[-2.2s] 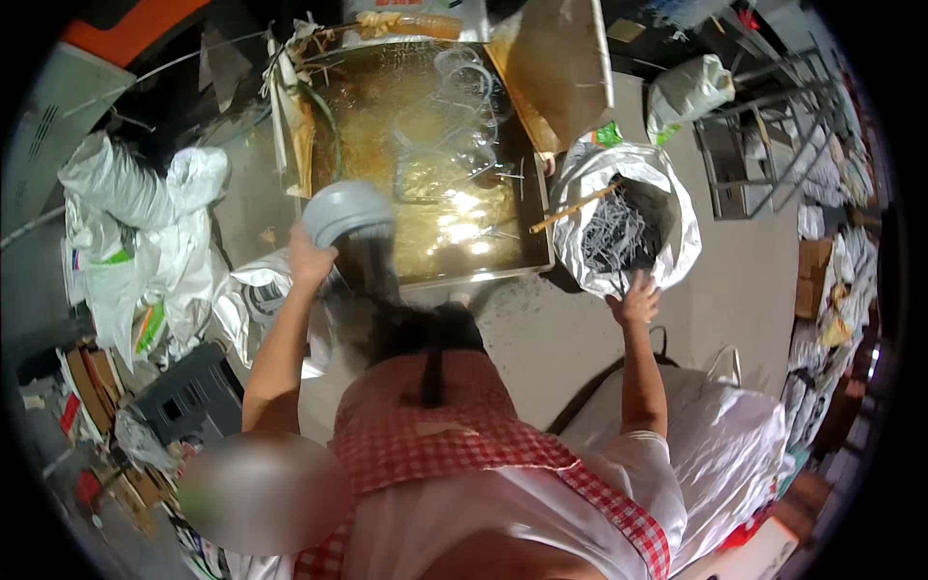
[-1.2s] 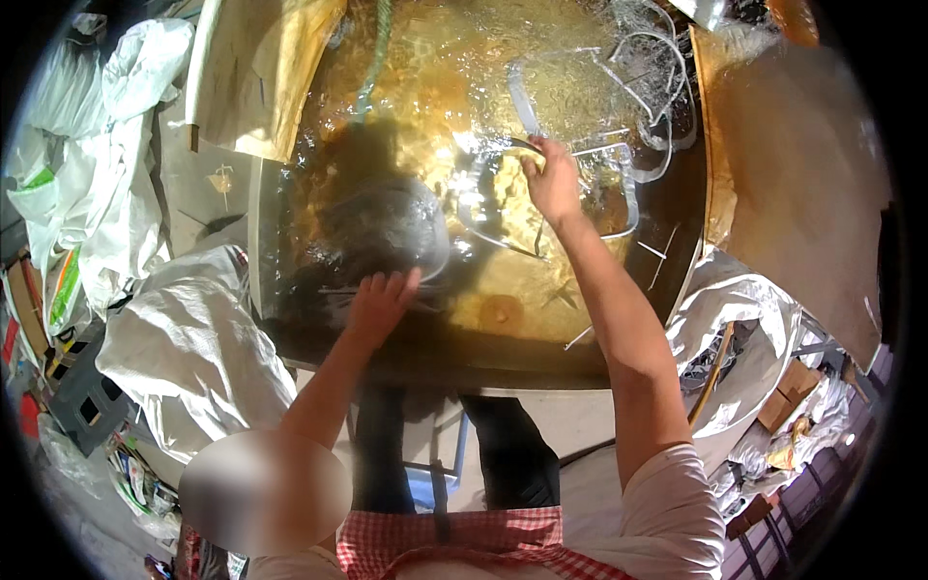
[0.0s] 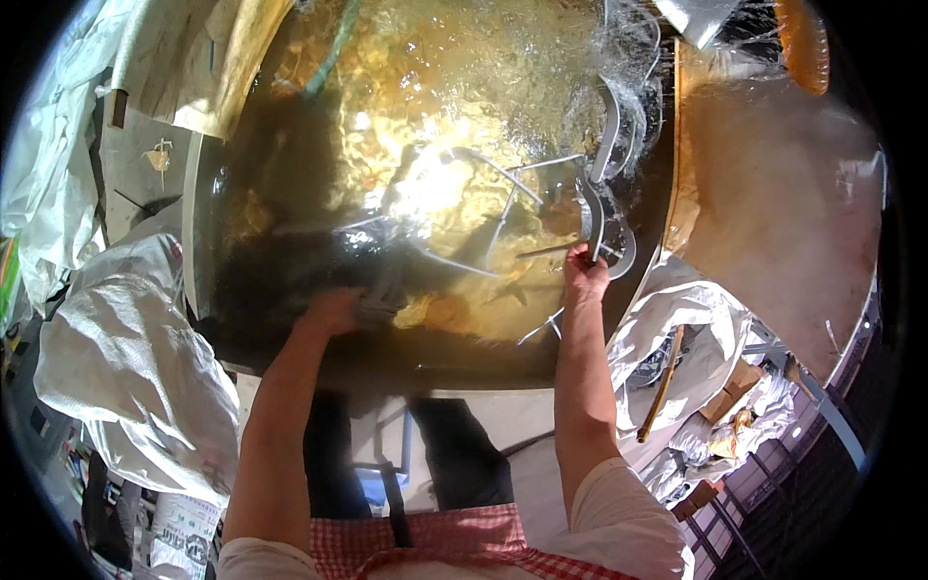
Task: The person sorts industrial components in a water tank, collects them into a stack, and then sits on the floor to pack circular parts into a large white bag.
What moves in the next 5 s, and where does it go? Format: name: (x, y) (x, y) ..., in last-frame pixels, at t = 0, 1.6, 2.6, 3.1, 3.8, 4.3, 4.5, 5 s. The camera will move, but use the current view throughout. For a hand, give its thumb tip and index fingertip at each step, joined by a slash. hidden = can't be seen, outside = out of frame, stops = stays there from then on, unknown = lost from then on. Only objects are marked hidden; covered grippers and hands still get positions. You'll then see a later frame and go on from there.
stack of gray curved plastic bands: (374, 275) (363, 251) (329, 251) (340, 256) (147, 536) hidden hidden (75, 502)
gray curved band with sprue: (592, 217) (581, 240) stops
left hand: (365, 321)/(365, 293) (393, 329)/(384, 291) (364, 288)/(351, 276) (370, 350)/(361, 325) outside outside (125, 549)/(86, 484) (107, 471)/(87, 464)
right hand: (600, 249)/(596, 241) (410, 279)/(388, 276) (383, 287)/(374, 279) (395, 287)/(382, 283) (261, 398)/(269, 317) (146, 522)/(113, 443) (140, 440)/(139, 415) (112, 388)/(70, 347)

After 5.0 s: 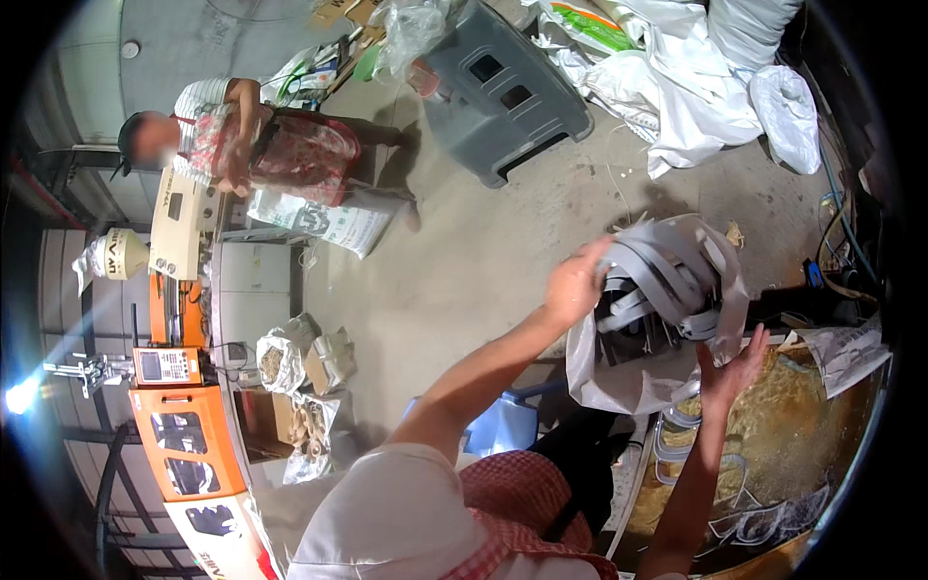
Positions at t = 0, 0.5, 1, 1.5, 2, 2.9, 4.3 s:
stack of gray curved plastic bands: (660, 278) (692, 334) (682, 315) stops
second stack of gray curved plastic bands: (676, 447) (676, 447) (695, 420) (689, 443) (670, 429) (723, 497) (688, 321)
white woven sack of gray bands: (655, 326) (660, 317) (644, 308) (660, 308) (660, 308) (660, 308) (654, 319)
left hand: (607, 268)/(614, 243) (708, 302)/(714, 295) (691, 291)/(703, 284) (676, 446)/(694, 412) (668, 456)/(672, 435) (696, 524)/(711, 513) (658, 276)/(669, 251)
right hand: (720, 346)/(753, 327) (733, 352)/(738, 341) (687, 431)/(695, 430) (662, 485)/(671, 500) (675, 466)/(666, 457) (743, 493)/(770, 479) (661, 392)/(680, 395)

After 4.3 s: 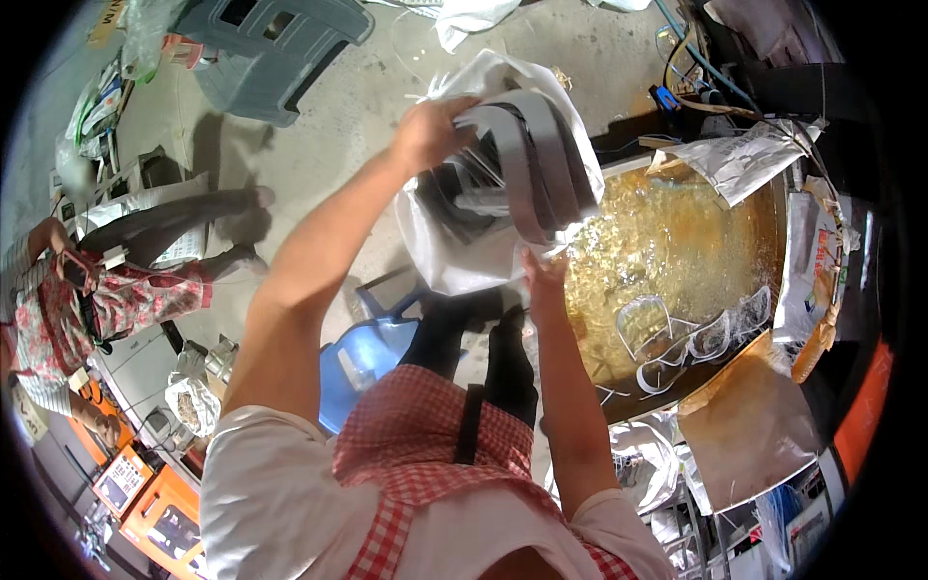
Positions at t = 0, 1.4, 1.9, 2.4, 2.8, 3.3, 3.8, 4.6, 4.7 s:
second stack of gray curved plastic bands: (522, 167) (459, 194) (459, 194) (459, 194) (459, 194) hidden hidden hidden hidden
white woven sack of gray bands: (490, 181) (491, 180) (499, 174) (480, 139) stops
left hand: (466, 132)/(471, 103) (436, 136)/(429, 124) (389, 235)/(388, 213) (507, 412)/(517, 383) (502, 468)/(507, 443) (434, 508)/(429, 494) (366, 561)/(355, 557) outside outside
right hand: (529, 251)/(554, 246) (527, 246)/(524, 255) (576, 358)/(582, 352) (623, 372)/(621, 367) (626, 384)/(625, 382) (580, 376)/(577, 376) (475, 438)/(480, 440) (367, 450)/(372, 447) (365, 447)/(370, 444)

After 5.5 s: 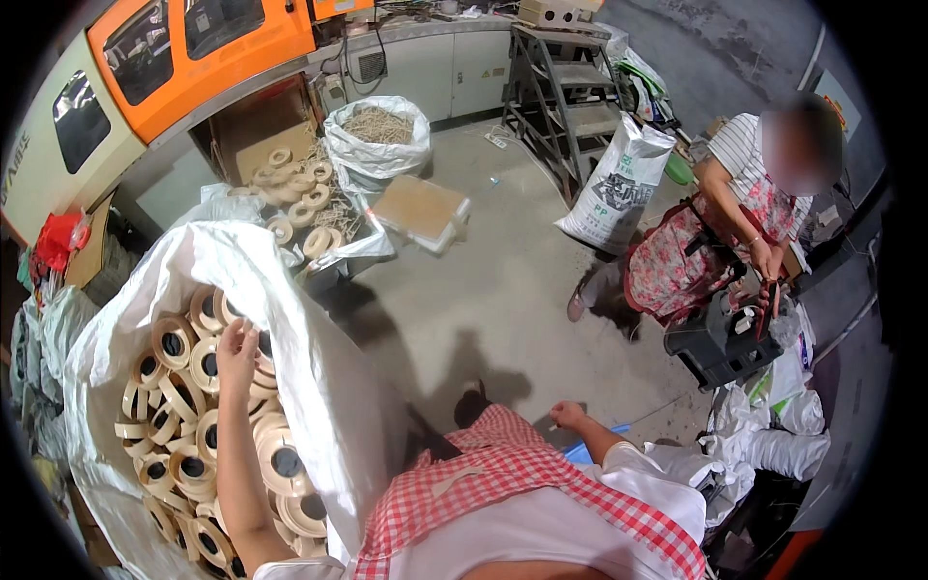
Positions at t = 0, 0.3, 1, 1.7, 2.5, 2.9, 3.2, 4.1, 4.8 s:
white sack with blue stripe: (225, 210) (225, 210) (225, 210) (225, 210) (225, 210) (225, 210) (225, 210) (225, 210) (240, 242)
left hand: (253, 331)/(241, 320) (196, 278)/(183, 293) (149, 285)/(155, 292) (193, 256)/(181, 255) (339, 238)/(339, 242) (366, 234)/(368, 238) (367, 227)/(370, 229) (353, 156)/(363, 161) (278, 256)/(278, 264)
right hand: (549, 412)/(553, 415) (526, 348)/(528, 351) (499, 253)/(501, 258) (455, 188)/(458, 190) (455, 176)/(458, 178) (393, 144)/(391, 148) (380, 144)/(379, 147) (367, 131)/(371, 134) (256, 221)/(253, 224)

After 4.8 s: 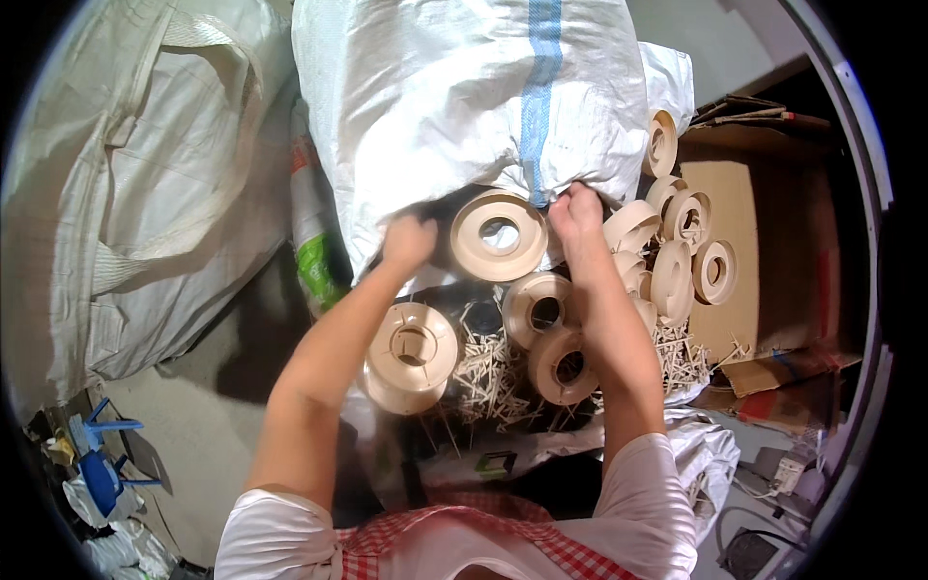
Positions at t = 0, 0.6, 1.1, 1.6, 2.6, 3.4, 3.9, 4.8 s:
white sack with blue stripe: (471, 116) (484, 80) (483, 99) (456, 198) stops
beige plastic ring: (497, 235) (497, 235) (497, 235) (497, 235) (471, 412) (445, 437) (433, 436) (427, 434)
bunch of black plastic caps: hidden (466, 157) (466, 179) (497, 335) (455, 388) stops
black plastic cap: hidden hidden hidden hidden (508, 428) (466, 439) (462, 435) (455, 428)
left hand: (436, 226)/(422, 220) (395, 67)/(388, 42) (445, 112)/(438, 89) (489, 308)/(482, 271) (473, 457)/(463, 408) (445, 476)/(452, 432) (437, 476)/(438, 430) (429, 473)/(435, 433)
right hand: (569, 179)/(567, 166) (577, 110)/(586, 103) (562, 118)/(569, 105) (516, 313)/(505, 284) (526, 403)/(517, 398) (457, 458)/(453, 422) (452, 464)/(438, 429) (434, 469)/(444, 423)

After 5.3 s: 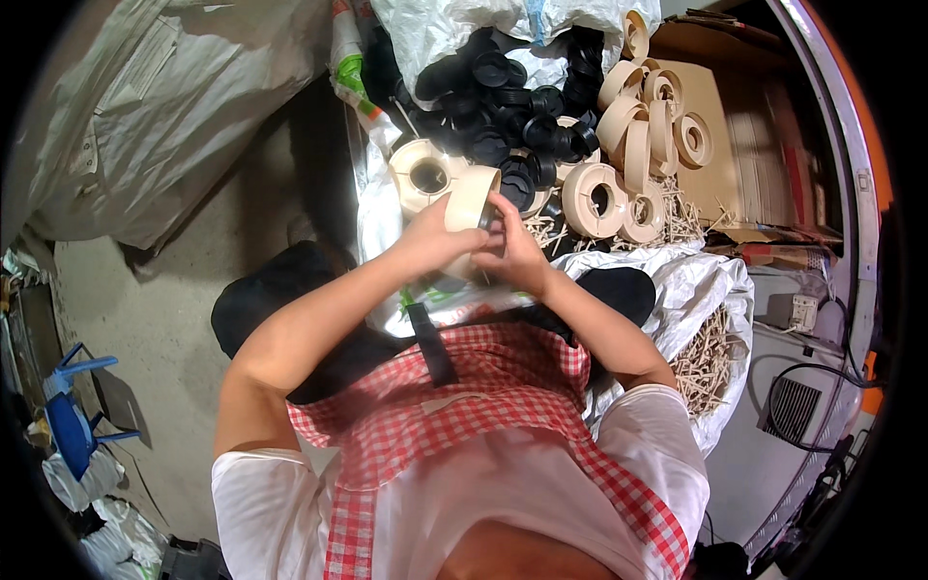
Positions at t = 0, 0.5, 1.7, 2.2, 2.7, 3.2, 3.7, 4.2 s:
beige plastic ring: (471, 200) (470, 195) (423, 267) stops
beige plastic ring: (426, 174) (426, 174) (452, 125) (405, 138) (461, 166) (453, 166) (434, 265) (440, 267)
beige plastic ring: (472, 180) (472, 180) (472, 180) (472, 180) (472, 180) (472, 180) (472, 180) (470, 136)
black plastic cap: (493, 212) (493, 207) (446, 258) (446, 258) (446, 258) (446, 258) hidden hidden
black plastic cap: hidden hidden hidden (481, 135) (482, 186) (472, 178) (432, 269) (439, 267)
left hand: (486, 230)/(484, 201) (486, 228)/(482, 198) (422, 146)/(400, 139) (424, 139)/(414, 120) (471, 199)/(476, 176) (463, 204)/(459, 175) (446, 217)/(426, 187) (501, 179)/(472, 129)
right hand: (471, 256)/(487, 193) (481, 235)/(494, 197) (516, 110)/(481, 108) (480, 149)/(499, 111) (481, 184)/(485, 174) (482, 198)/(475, 205) (505, 215)/(511, 196) (507, 198)/(518, 151)

